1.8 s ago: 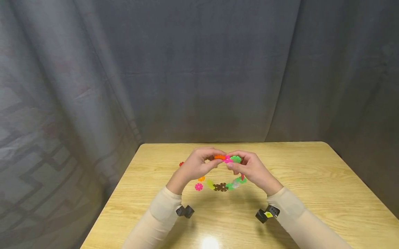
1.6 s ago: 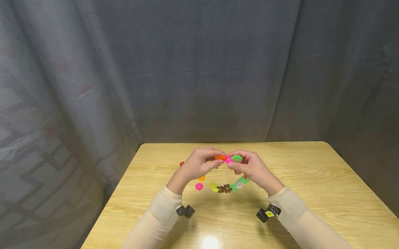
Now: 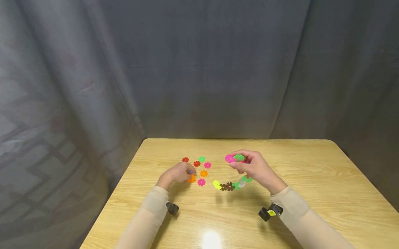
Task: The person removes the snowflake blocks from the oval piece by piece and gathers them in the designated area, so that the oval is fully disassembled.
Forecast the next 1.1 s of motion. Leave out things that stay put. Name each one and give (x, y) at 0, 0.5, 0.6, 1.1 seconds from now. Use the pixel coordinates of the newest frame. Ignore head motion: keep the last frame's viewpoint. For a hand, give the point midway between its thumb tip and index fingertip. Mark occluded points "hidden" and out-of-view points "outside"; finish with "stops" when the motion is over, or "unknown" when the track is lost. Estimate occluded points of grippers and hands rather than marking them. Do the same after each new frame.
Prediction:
left hand: (194, 178) (207, 168) (214, 165) (231, 167)

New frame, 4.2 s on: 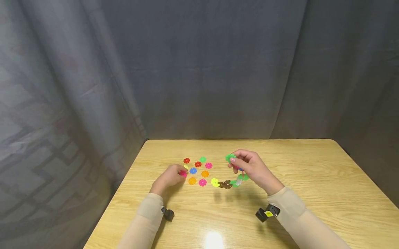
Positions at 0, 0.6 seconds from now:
left hand: (188, 177) (203, 165)

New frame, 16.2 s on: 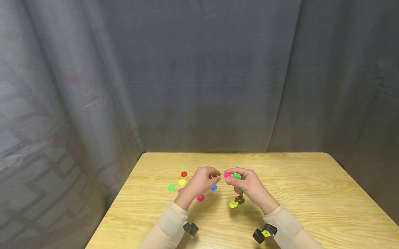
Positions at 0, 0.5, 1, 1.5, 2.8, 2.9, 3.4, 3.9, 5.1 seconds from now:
left hand: (223, 179) (226, 179) (226, 177) (229, 178) (227, 175) (227, 174) (227, 176) (231, 177) (232, 178)

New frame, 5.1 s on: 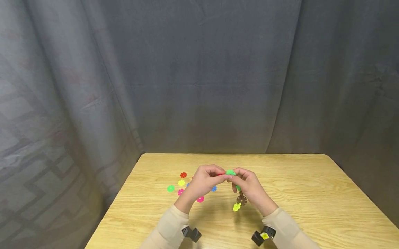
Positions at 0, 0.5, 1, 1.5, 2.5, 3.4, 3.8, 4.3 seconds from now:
pink snowflake block: (222, 174) (222, 173) (224, 173) (221, 170) (219, 171) (221, 175) (223, 181) (224, 188)
left hand: (232, 179) (232, 179) (232, 177) (230, 175) (228, 174) (228, 178) (231, 184) (231, 193)

